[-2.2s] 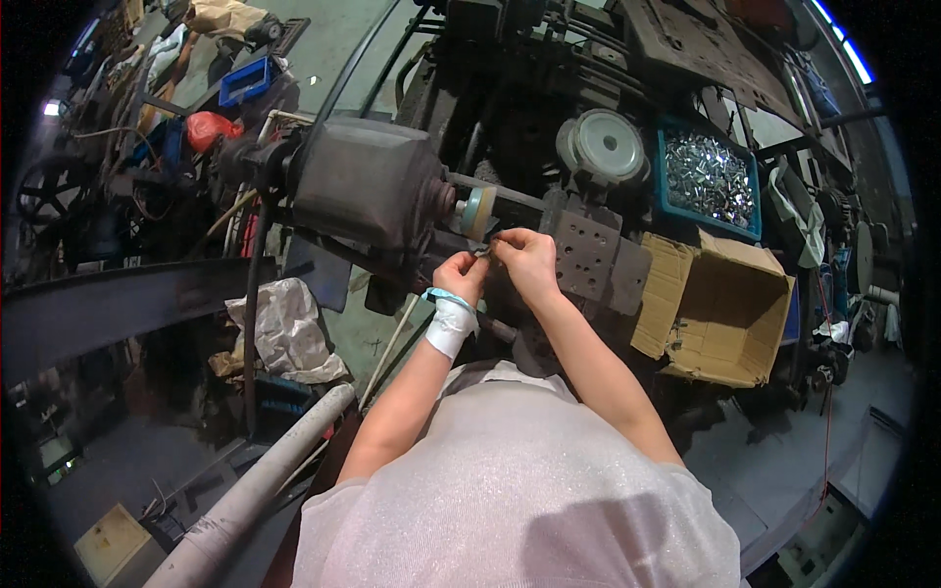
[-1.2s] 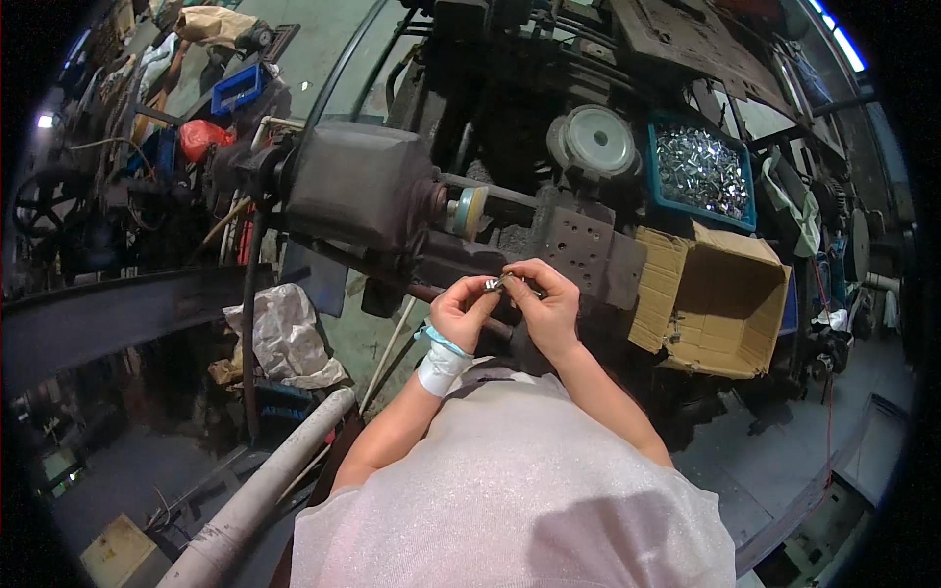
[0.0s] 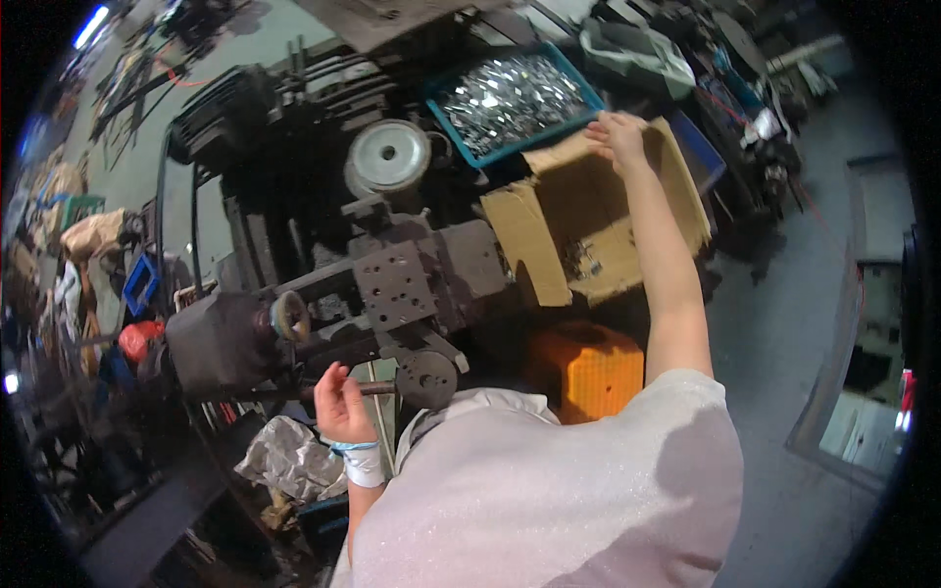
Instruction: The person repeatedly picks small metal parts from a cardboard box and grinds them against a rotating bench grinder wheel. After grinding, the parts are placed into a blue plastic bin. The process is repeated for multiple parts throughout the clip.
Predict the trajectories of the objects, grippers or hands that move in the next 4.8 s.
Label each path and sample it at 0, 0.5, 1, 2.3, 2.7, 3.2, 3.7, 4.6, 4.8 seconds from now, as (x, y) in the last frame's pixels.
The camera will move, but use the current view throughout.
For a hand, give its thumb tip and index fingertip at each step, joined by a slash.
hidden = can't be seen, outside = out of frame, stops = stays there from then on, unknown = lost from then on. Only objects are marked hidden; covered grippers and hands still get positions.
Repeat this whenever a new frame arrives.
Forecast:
handful of small metal parts: hidden hidden hidden (518, 333) (501, 337) (512, 336) (538, 322) (449, 377) (405, 395)
small metal part: hidden hidden hidden hidden hidden hidden hidden (532, 270) (444, 322)
left hand: (348, 380)/(338, 366) (351, 383)/(342, 368) (360, 394)/(356, 383) (515, 297)/(532, 296) (501, 298)/(517, 313) (514, 300)/(533, 304) (540, 290)/(556, 299) (433, 344)/(444, 354) (389, 360)/(409, 369)
right hand: (600, 120)/(600, 118) (576, 265)/(568, 248) (579, 269)/(576, 263) (579, 269)/(580, 266) (579, 265)/(581, 256) (597, 262)/(592, 256) (587, 249)/(586, 243) (533, 261)/(527, 260) (445, 311)/(439, 313)

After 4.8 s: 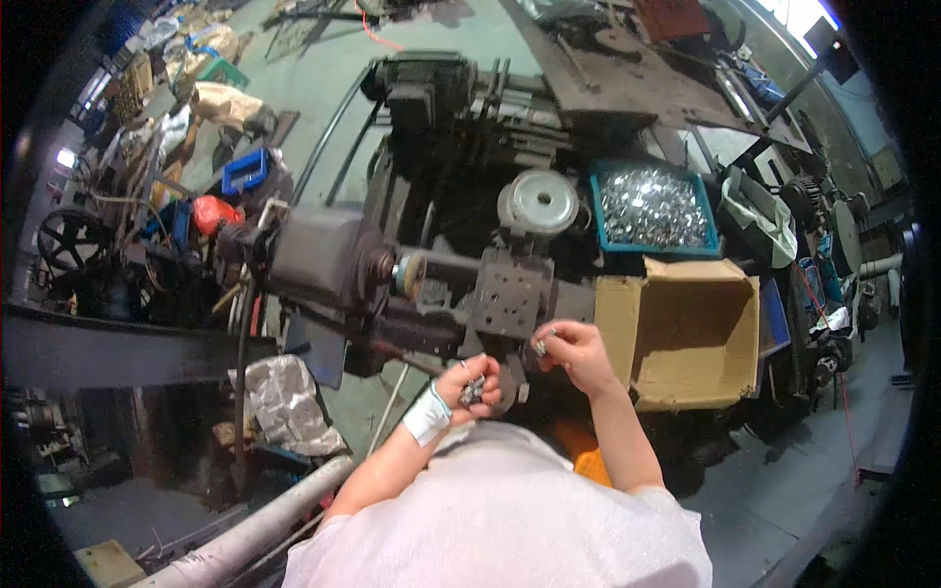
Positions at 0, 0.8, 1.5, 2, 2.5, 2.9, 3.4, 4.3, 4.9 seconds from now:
handful of small metal parts: (472, 391) (413, 351) (413, 321) (409, 320) (416, 347) (409, 321) (415, 342) (409, 338) (412, 320)
small metal part: (540, 347) (432, 339) (429, 309) (427, 308) (430, 317) (428, 309) (440, 310) hidden hidden
left hand: (476, 355)/(487, 371) (433, 346)/(435, 343) (429, 314)/(430, 317) (427, 313)/(427, 318) (422, 322)/(426, 326) (427, 315)/(426, 317) (417, 316)/(425, 323) (425, 331)/(428, 327) (428, 313)/(428, 315)
right hand: (545, 339)/(539, 338) (436, 333)/(437, 333) (437, 299)/(436, 303) (439, 299)/(439, 301) (436, 309)/(435, 310) (438, 296)/(439, 299) (446, 298)/(442, 302) (436, 310)/(439, 311) (437, 296)/(436, 297)

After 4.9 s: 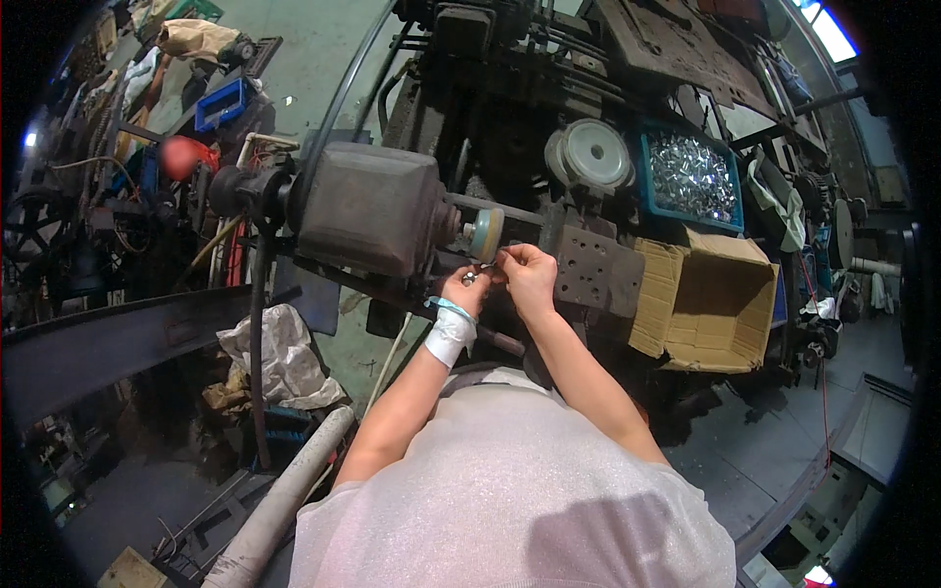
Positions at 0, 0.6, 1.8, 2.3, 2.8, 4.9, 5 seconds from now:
handful of small metal parts: (469, 278) (481, 312) (475, 304) (467, 300) (469, 278) (488, 329) (488, 331)
small metal part: hidden hidden hidden (495, 292) (488, 266) (508, 293) (509, 296)
left hand: (490, 271)/(487, 272) (487, 281)/(491, 287) (498, 303)/(496, 297) (491, 298)/(491, 291) (488, 269)/(486, 273) (490, 296)/(502, 306) (493, 299)/(504, 308)
right hand: (502, 253)/(500, 254) (508, 270)/(504, 264) (497, 296)/(500, 292) (504, 280)/(503, 283) (502, 254)/(503, 263) (524, 289)/(517, 282) (521, 292)/(516, 285)

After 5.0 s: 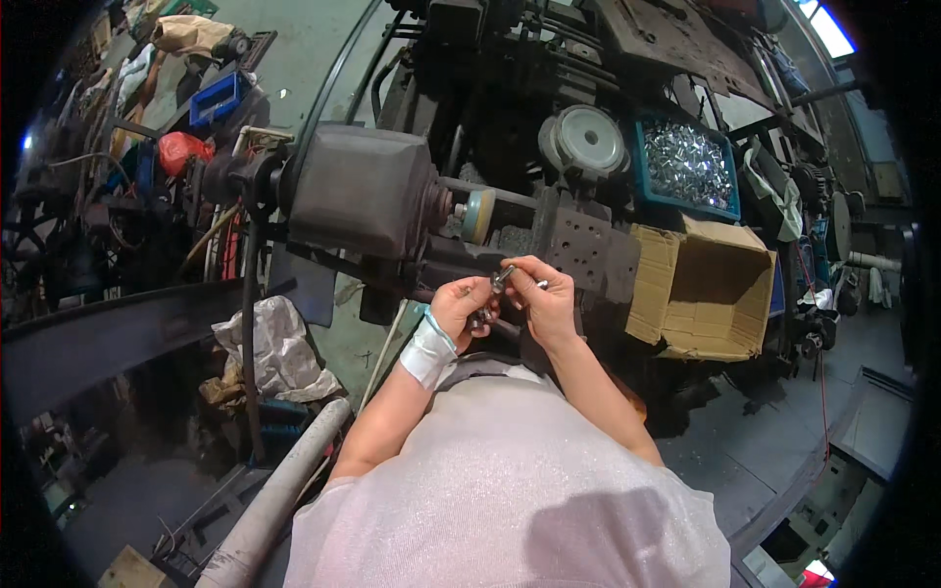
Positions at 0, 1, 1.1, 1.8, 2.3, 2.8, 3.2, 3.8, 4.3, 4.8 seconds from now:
handful of small metal parts: (481, 315) (475, 314) (475, 314) (464, 291) (467, 264) (470, 304) (463, 275) (465, 262) (474, 303) (459, 290)
small metal part: hidden hidden hidden (486, 276) (479, 250) (487, 263) (485, 263) (481, 250) hidden hidden
handful of small metal parts: (543, 284) (537, 292) (532, 295) hidden hidden hidden hidden hidden (510, 285) (524, 277)
left hand: (485, 281)/(496, 291) (458, 276)/(488, 281) (458, 276)/(487, 280) (487, 283)/(486, 282) (486, 255)/(486, 261) (473, 266)/(487, 278) (487, 270)/(485, 270) (485, 257)/(483, 258) (461, 264)/(488, 281) (481, 284)/(482, 279)
right hand: (513, 274)/(507, 267) (510, 299)/(507, 293) (503, 302)/(501, 293) (500, 269)/(497, 267) (494, 235)/(491, 237) (501, 257)/(495, 250) (498, 252)/(496, 252) (493, 237)/(492, 237) (489, 289)/(487, 286) (501, 277)/(500, 271)

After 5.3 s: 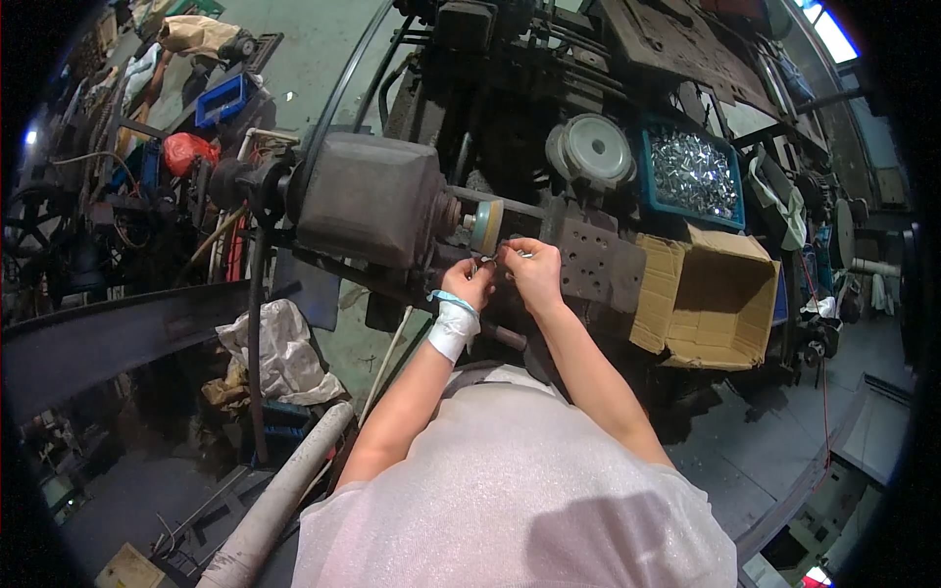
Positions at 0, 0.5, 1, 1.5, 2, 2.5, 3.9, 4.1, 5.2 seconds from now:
handful of small metal parts: (470, 272) (466, 277) (476, 314) (469, 271) (473, 276) hidden hidden (476, 312) (482, 306)
small metal part: (487, 259) (487, 262) (495, 279) (487, 258) (495, 263) hidden hidden hidden hidden
handful of small metal parts: (523, 254) (522, 260) (534, 283) (525, 256) hidden hidden hidden hidden (524, 284)
left hand: (491, 264)/(490, 268) (488, 269)/(488, 270) (484, 283)/(490, 291) (491, 264)/(487, 268) (495, 272)/(493, 271) (495, 298)/(489, 268) (485, 270)/(489, 278) (484, 277)/(489, 288) (497, 279)/(496, 272)
right hand: (503, 248)/(502, 249) (503, 255)/(501, 252) (508, 277)/(505, 271) (504, 249)/(503, 247) (511, 253)/(509, 251) (493, 297)/(492, 291) (508, 256)/(506, 253) (509, 270)/(506, 265) (519, 255)/(515, 257)

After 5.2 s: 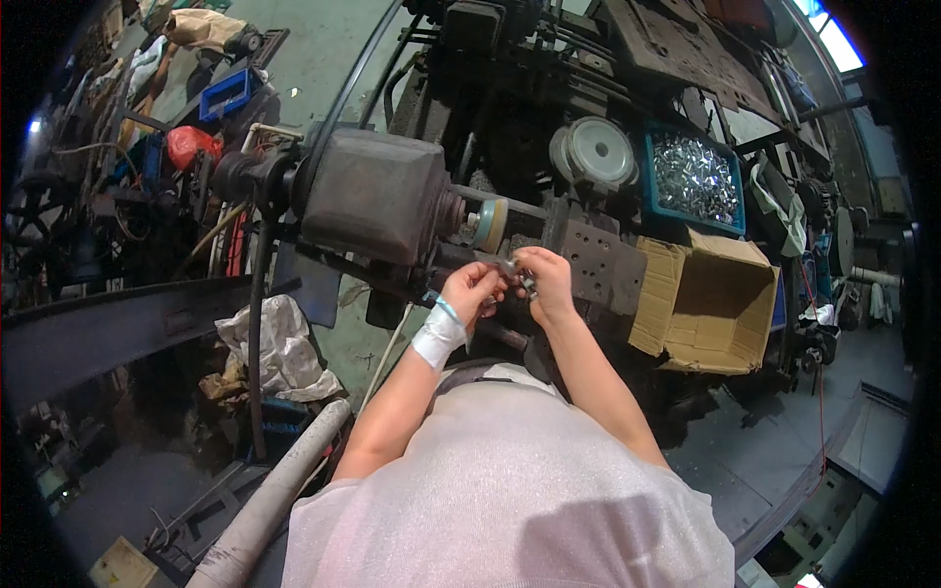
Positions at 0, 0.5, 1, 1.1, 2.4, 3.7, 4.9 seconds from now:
handful of small metal parts: (484, 304) (480, 314) hidden hidden (477, 308) (470, 324) (509, 335)
handful of small metal parts: (526, 284) (531, 282) (537, 281) (536, 279) hidden (625, 262) hidden
left hand: (499, 278)/(499, 271) (501, 332)/(494, 277) (499, 298)/(500, 296) (498, 293)/(500, 296) (485, 270)/(497, 283) (477, 308)/(478, 294) (507, 340)/(513, 282)
right hand: (522, 255)/(518, 257) (495, 314)/(494, 313) (507, 278)/(507, 277) (506, 275)/(507, 275) (510, 264)/(508, 256) (633, 236)/(623, 237) (513, 317)/(510, 313)

